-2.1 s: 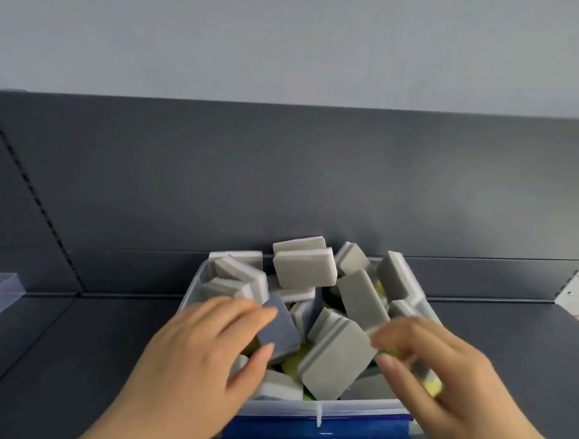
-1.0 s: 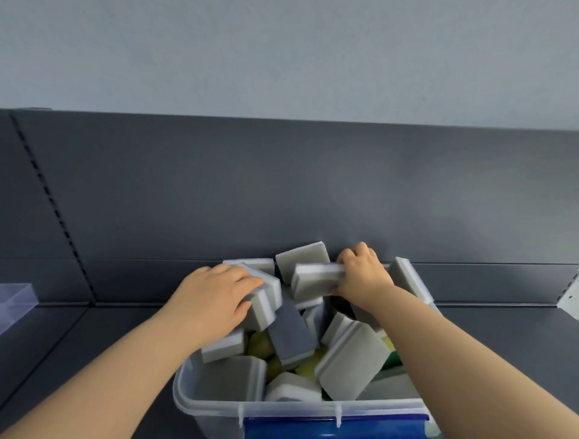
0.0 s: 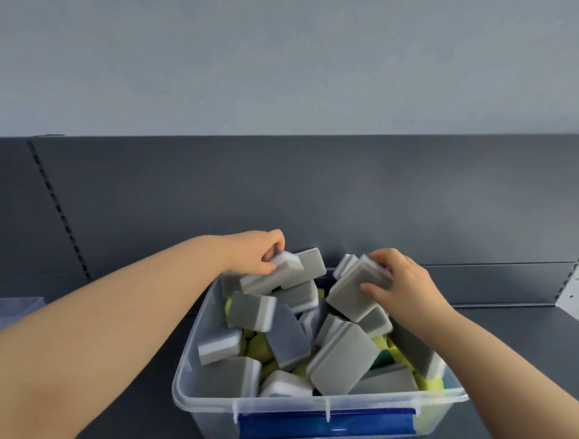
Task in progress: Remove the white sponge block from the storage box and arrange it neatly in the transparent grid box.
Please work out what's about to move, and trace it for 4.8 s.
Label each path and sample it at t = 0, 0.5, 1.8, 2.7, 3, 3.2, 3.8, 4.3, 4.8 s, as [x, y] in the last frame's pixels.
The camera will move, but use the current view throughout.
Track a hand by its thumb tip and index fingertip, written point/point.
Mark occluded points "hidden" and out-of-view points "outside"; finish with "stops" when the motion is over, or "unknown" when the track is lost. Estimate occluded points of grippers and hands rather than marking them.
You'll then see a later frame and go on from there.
white-grey sponge block: [359, 288] [350, 290] [328, 283] outside outside outside outside outside outside
white-grey sponge block: [271, 273] [263, 260] [275, 313] hidden hidden outside outside outside outside
left hand: [273, 266]/[281, 253] [265, 261]/[265, 233] [284, 326]/[271, 287] unknown
right hand: [362, 281]/[366, 255] [352, 282]/[355, 255] [334, 298]/[347, 273] outside outside outside outside outside outside

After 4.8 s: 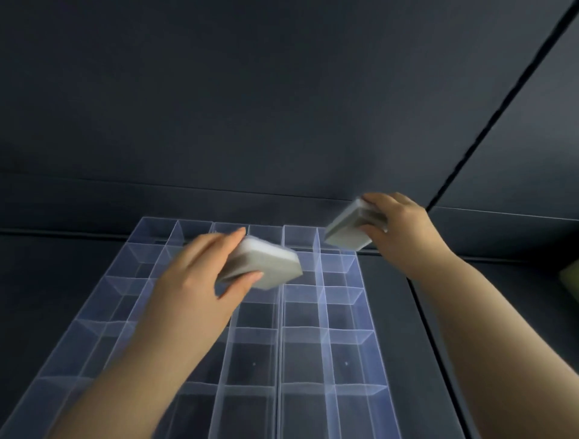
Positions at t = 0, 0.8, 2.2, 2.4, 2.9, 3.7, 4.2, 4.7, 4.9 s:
white-grey sponge block: [354, 225] [334, 236] [332, 237] [334, 236] [341, 234] [341, 234] [341, 234] [341, 234] hidden
white-grey sponge block: [262, 263] [267, 252] [307, 235] [309, 233] [307, 233] [307, 233] [307, 233] [307, 233] hidden
left hand: [257, 275]/[239, 233] [263, 264]/[249, 226] [306, 241]/[306, 219] [314, 231]/[315, 207] [338, 182]/[335, 162] [292, 405]/[298, 343] outside outside outside
right hand: [367, 225]/[364, 194] [340, 227]/[329, 210] [338, 230]/[328, 215] [338, 230]/[328, 207] [379, 194]/[381, 158] [365, 398]/[366, 333] outside outside outside

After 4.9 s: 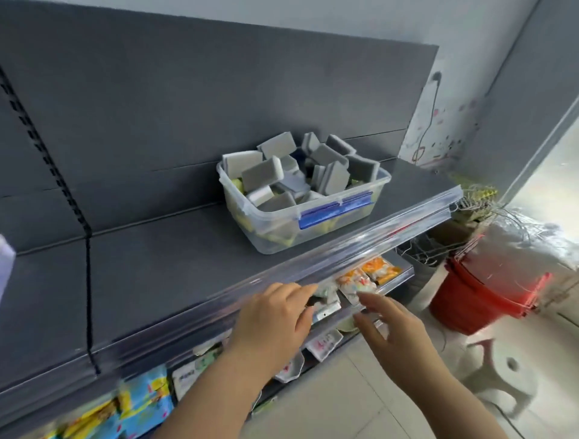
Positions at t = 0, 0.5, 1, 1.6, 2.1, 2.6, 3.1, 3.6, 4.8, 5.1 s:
white-grey sponge block: [335, 179] [335, 179] [335, 179] [337, 176] [337, 167] [339, 150] [344, 141] [345, 144] outside outside
white-grey sponge block: [363, 168] [363, 168] [363, 168] [359, 164] [366, 146] [360, 154] [369, 138] [365, 137] [155, 327] [17, 310]
left hand: [310, 308]/[313, 295] [352, 214]/[354, 207] [327, 168]/[329, 163] [339, 159]/[328, 151] [339, 160]/[330, 141] [333, 144]/[330, 133] [341, 141]/[337, 124] [346, 149]/[343, 126] outside outside
right hand: [352, 316]/[350, 291] [372, 241]/[370, 225] [373, 173]/[372, 161] [352, 164]/[346, 149] [364, 147]/[365, 124] [358, 164]/[355, 145] [365, 152]/[373, 133] [365, 150]/[373, 130] [171, 324]/[134, 293] [47, 312]/[9, 274]

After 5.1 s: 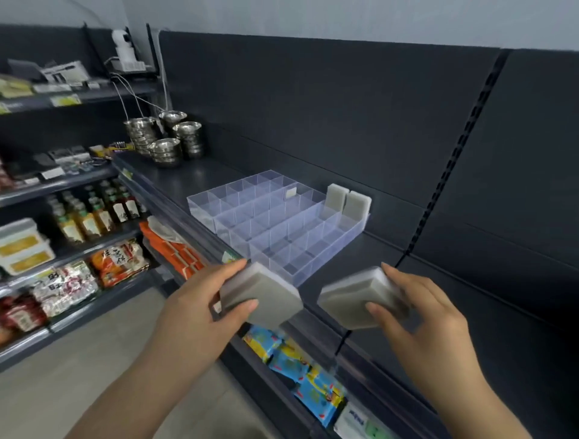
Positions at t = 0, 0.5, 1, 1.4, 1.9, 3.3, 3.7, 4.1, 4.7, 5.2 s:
white-grey sponge block: [261, 295] [249, 193] [263, 165] [278, 172] [286, 172] [322, 207] stops
white-grey sponge block: [363, 299] [331, 198] [326, 197] [347, 204] [344, 217] [343, 220] stops
left hand: [255, 302]/[251, 259] [244, 200]/[241, 171] [259, 171]/[265, 148] [271, 178]/[282, 159] [278, 178]/[289, 159] [323, 203]/[338, 191] [323, 180]/[336, 166] [294, 175]/[304, 162] [227, 222]/[248, 211] [296, 305]/[319, 311]
right hand: [368, 312]/[378, 269] [334, 204]/[341, 175] [323, 199]/[333, 174] [344, 198]/[354, 182] [344, 207]/[349, 195] [339, 214]/[345, 198] [346, 190]/[356, 172] [333, 187]/[346, 171] [243, 240]/[267, 223] [328, 407]/[370, 396]

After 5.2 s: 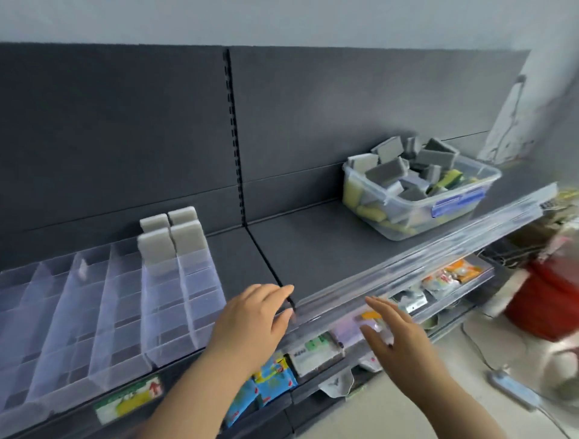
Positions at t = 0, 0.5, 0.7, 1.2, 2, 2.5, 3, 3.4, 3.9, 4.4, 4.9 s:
white-grey sponge block: [387, 172] [387, 172] [387, 172] [387, 172] [387, 172] [390, 172] [407, 137] [408, 155] [442, 163] [446, 170] [438, 164]
white-grey sponge block: [435, 159] [435, 159] [435, 159] [435, 159] [427, 164] [446, 160] [458, 141] [448, 147] [458, 145] [453, 152] [466, 134]
left hand: [288, 310]/[292, 299] [465, 268]/[458, 263] [478, 233]/[472, 226] [459, 160]/[454, 152] [425, 168]/[413, 161] [396, 165]/[396, 148] [415, 117]/[406, 118] [415, 132]/[405, 122] [449, 153]/[441, 136] [452, 158]/[444, 140] [457, 165]/[454, 135]
right hand: [360, 326]/[361, 295] [529, 303]/[525, 279] [528, 274]/[523, 253] [531, 170]/[527, 159] [429, 161]/[425, 153] [449, 162]/[436, 142] [459, 148]/[464, 129] [452, 149]/[449, 133] [459, 150]/[462, 130] [455, 156]/[456, 143] [471, 140]/[469, 125]

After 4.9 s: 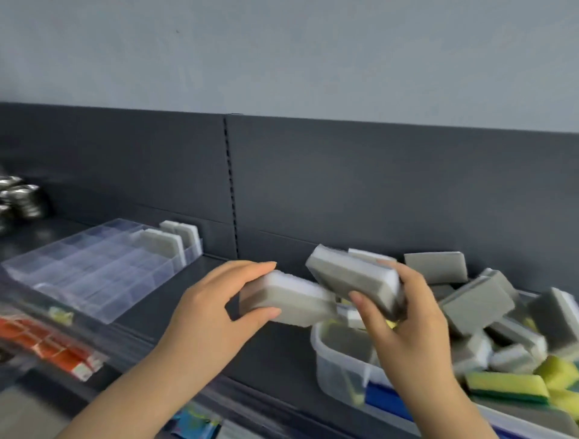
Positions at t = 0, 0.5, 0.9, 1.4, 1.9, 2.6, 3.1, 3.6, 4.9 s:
white-grey sponge block: [288, 300] [53, 322] [62, 283] [85, 244] [94, 230] [94, 233] [122, 234] [130, 242] [128, 246]
white-grey sponge block: [356, 280] [127, 291] [135, 252] [148, 234] [135, 237] [144, 255] [149, 257] [150, 258] [146, 254]
left hand: [286, 314]/[283, 263] [31, 346]/[23, 302] [45, 294]/[39, 260] [75, 248]/[69, 224] [78, 230]/[85, 212] [79, 232]/[95, 216] [116, 234]/[125, 219] [129, 238]/[141, 224] [127, 248]/[140, 237]
right hand: [351, 294]/[372, 268] [130, 309]/[132, 282] [142, 257]/[146, 239] [151, 239]/[154, 219] [142, 242]/[145, 226] [149, 257]/[156, 246] [153, 258]/[158, 246] [154, 259]/[156, 247] [144, 254]/[157, 240]

